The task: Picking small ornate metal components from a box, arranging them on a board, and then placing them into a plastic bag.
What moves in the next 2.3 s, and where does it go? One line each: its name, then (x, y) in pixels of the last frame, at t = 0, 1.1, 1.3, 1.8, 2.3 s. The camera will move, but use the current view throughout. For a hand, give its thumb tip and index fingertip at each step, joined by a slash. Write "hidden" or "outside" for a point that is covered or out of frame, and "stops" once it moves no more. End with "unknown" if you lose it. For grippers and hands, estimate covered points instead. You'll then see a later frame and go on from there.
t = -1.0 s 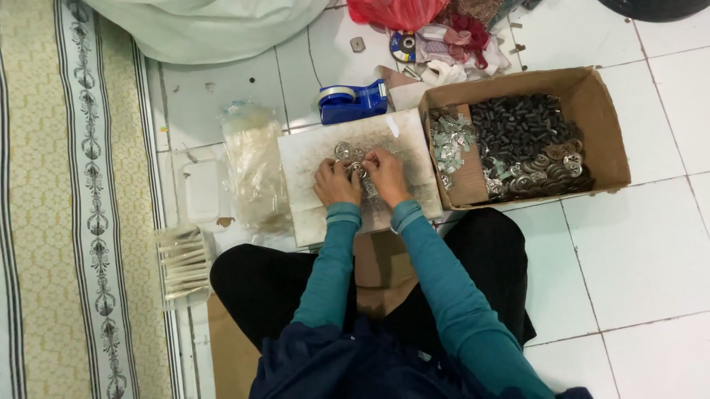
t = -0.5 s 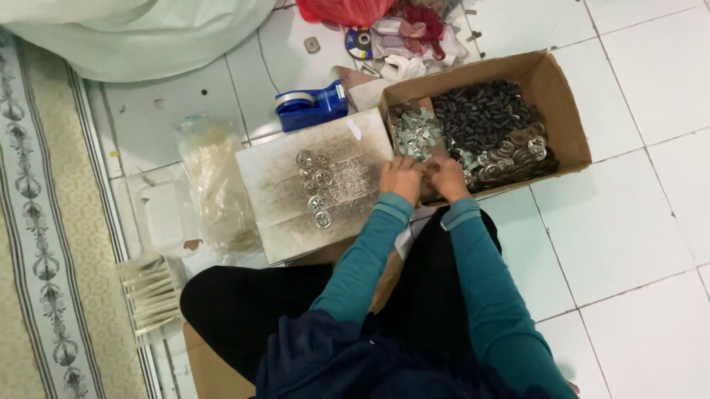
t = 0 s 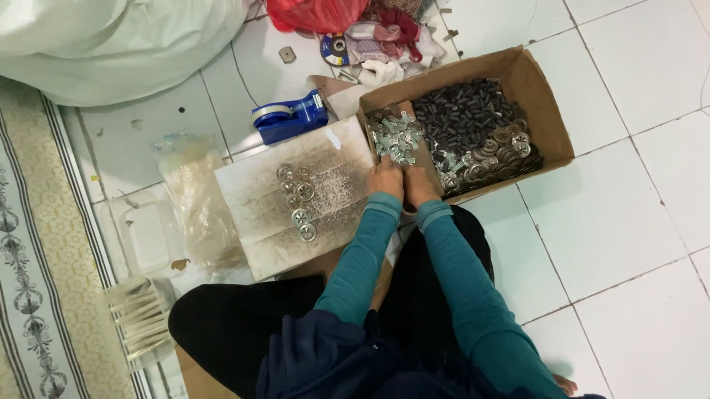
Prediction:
small silver metal piece: hidden (310, 207) (349, 187) (480, 145) hidden
left hand: (395, 179)/(394, 169) (308, 212)/(300, 199) (324, 195)/(321, 182) (415, 172)/(423, 161) (395, 179)/(398, 173)
right hand: (404, 181)/(399, 175) (314, 207)/(317, 205) (348, 186)/(352, 182) (479, 147)/(481, 146) (458, 173)/(463, 159)

